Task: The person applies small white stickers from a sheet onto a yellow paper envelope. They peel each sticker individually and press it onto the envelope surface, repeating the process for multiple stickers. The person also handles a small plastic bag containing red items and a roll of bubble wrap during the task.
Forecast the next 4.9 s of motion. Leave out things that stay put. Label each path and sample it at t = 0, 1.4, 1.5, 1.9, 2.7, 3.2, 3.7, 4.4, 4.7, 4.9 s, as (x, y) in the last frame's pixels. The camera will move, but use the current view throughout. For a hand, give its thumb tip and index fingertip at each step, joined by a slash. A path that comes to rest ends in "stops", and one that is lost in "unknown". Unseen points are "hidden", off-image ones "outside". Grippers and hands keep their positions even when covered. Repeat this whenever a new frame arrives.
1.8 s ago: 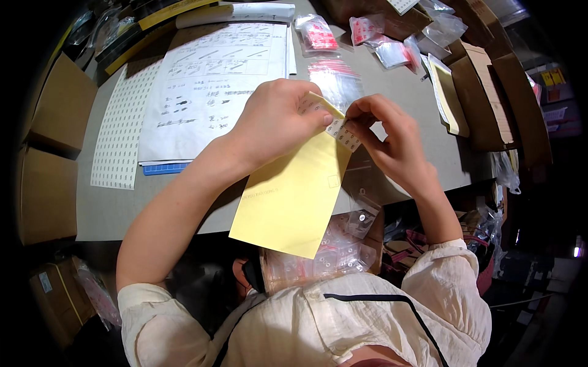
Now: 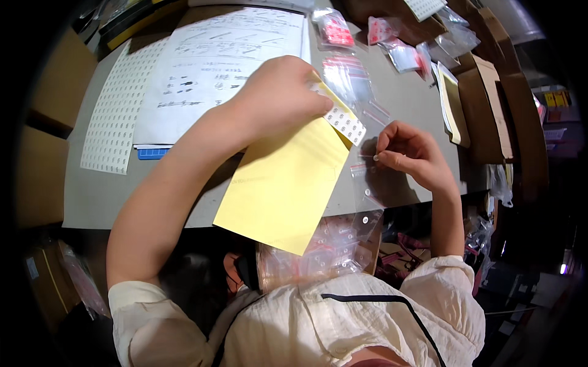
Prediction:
yellow-backed sticker sheet: (287, 177) (293, 188) (292, 179) (291, 175) (295, 156) (313, 171) (310, 162) (336, 148) (339, 145) (324, 152)
small clear zip bag: (375, 117) (375, 117) (375, 117) (375, 125) (371, 170) hidden hidden hidden hidden hidden
left hand: (323, 106)/(314, 95) (330, 113)/(321, 103) (327, 111)/(315, 100) (322, 100)/(310, 92) (324, 77)/(309, 66) (358, 108)/(343, 99) (332, 79)/(323, 86) (325, 78)/(339, 69) (337, 68)/(352, 60) (339, 79)/(337, 72)
right hand: (387, 151)/(385, 144) (370, 143)/(366, 138) (373, 143)/(371, 138) (380, 124)/(388, 119) (380, 148)/(400, 136) (368, 145)/(376, 106) (370, 156)/(352, 151) (382, 97)/(368, 80) (401, 111)/(384, 90) (399, 117)/(367, 84)

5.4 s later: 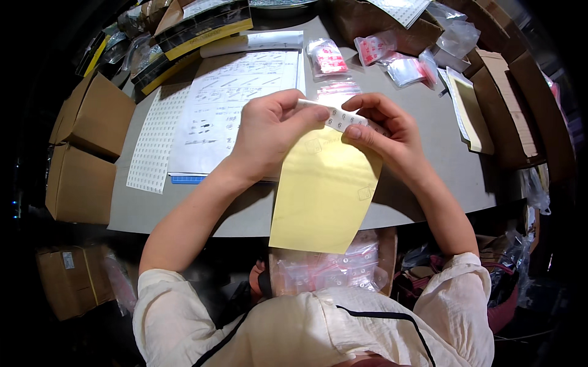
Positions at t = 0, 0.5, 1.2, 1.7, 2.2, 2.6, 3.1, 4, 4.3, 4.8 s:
yellow-backed sticker sheet: (324, 181) (327, 175) (320, 175) (325, 200) (325, 199) (333, 199) (321, 200) (331, 195) (333, 196) (332, 200)
small clear zip bag: hidden hidden hidden hidden hidden hidden hidden (376, 110) (405, 129) (401, 131)
left hand: (323, 114)/(318, 119) (319, 100)/(317, 111) (322, 97)/(319, 107) (330, 130)/(323, 127) (329, 129)/(322, 129) (331, 127)/(321, 127) (327, 132)/(323, 132) (321, 125)/(322, 125) (322, 127)/(319, 126) (330, 134)/(322, 136)
right hand: (350, 133)/(345, 106) (354, 128)/(347, 100) (369, 106)/(351, 120) (342, 139)/(345, 124) (343, 140)/(351, 130) (350, 136)/(348, 128) (363, 123)/(360, 114) (367, 97)/(367, 85) (396, 110)/(408, 102) (351, 141)/(350, 128)

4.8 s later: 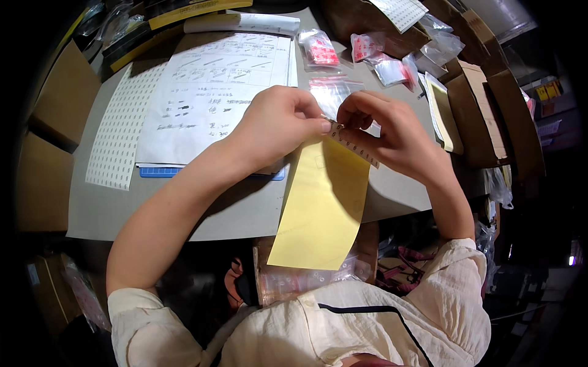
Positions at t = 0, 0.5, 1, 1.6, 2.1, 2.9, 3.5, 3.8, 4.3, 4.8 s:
yellow-backed sticker sheet: (324, 195) (316, 199) (317, 199) (316, 202) (315, 202) (317, 200) (319, 203) (320, 204) (307, 205) (319, 204)
left hand: (325, 126)/(314, 128) (323, 123)/(313, 132) (323, 127)/(314, 134) (322, 126)/(316, 133) (322, 126)/(315, 131) (323, 126)/(316, 133) (326, 129)/(317, 136) (325, 129)/(322, 140) (322, 131)/(318, 142) (322, 129)/(317, 140)
right hand: (347, 135)/(347, 121) (353, 142)/(343, 127) (369, 96)/(379, 95) (372, 104)/(366, 90) (364, 106)/(370, 95) (361, 89)/(361, 81) (353, 117)/(355, 111) (337, 135)/(340, 123) (340, 149)/(339, 137) (340, 139)/(341, 130)

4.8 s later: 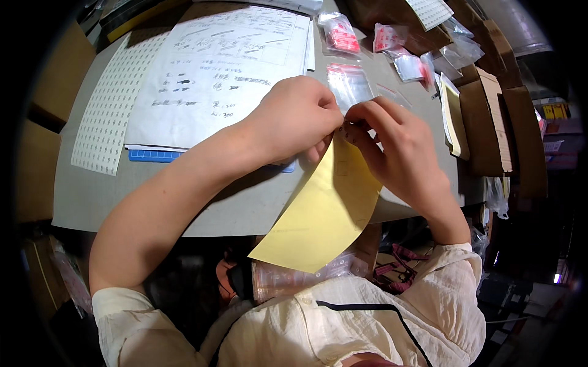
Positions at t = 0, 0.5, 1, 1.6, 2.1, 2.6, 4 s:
yellow-backed sticker sheet: (327, 200) (318, 198) (317, 201) (321, 200) (330, 183) (319, 199) (319, 204)
left hand: (337, 119)/(330, 131) (333, 124)/(326, 132) (334, 124)/(325, 132) (338, 122)/(331, 129) (333, 98)/(326, 103) (350, 138)/(346, 126) (338, 131)/(332, 128)
right hand: (356, 133)/(359, 123) (376, 87)/(375, 81) (391, 105)/(410, 112) (381, 88)/(386, 80) (395, 151)/(387, 131) (364, 154)/(361, 133) (373, 97)/(382, 97)

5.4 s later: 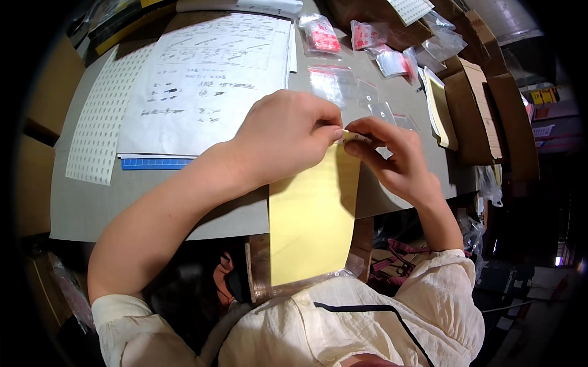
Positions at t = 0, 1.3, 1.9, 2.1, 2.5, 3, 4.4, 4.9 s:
yellow-backed sticker sheet: (313, 206) (311, 201) (314, 200) (315, 199) (323, 194) (342, 184) (322, 195) (321, 199)
left hand: (335, 133)/(330, 126) (326, 132)/(316, 132) (326, 129)/(316, 129) (327, 129)/(319, 127) (343, 135)/(339, 131) (339, 133)/(347, 129) (342, 148)/(337, 141) (333, 141)/(324, 136)
right hand: (354, 147)/(353, 130) (358, 84)/(366, 75) (350, 81)/(355, 72) (367, 96)/(372, 85) (367, 144)/(365, 126) (383, 141)/(372, 126) (367, 154)/(359, 142) (355, 152)/(353, 135)

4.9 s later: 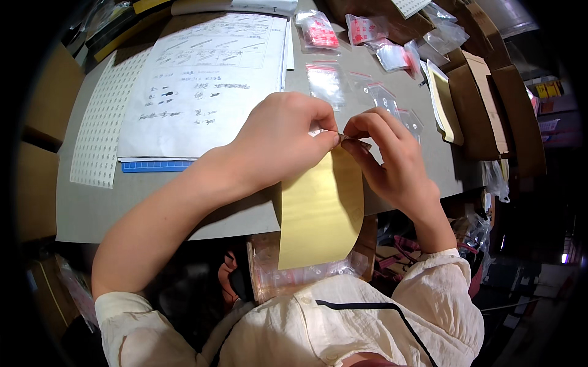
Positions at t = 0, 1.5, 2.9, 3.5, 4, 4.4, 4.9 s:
yellow-backed sticker sheet: (322, 197) (326, 199) (314, 200) (310, 194) (311, 197) (312, 199) (320, 197)
left hand: (333, 138)/(323, 134) (329, 138)/(320, 139) (327, 133)/(322, 133) stops
right hand: (355, 149)/(352, 132) (369, 86)/(379, 80) (359, 142)/(352, 127) (361, 146)/(351, 135) (354, 80)/(357, 82) (361, 83)/(373, 78) (360, 81)/(367, 71)

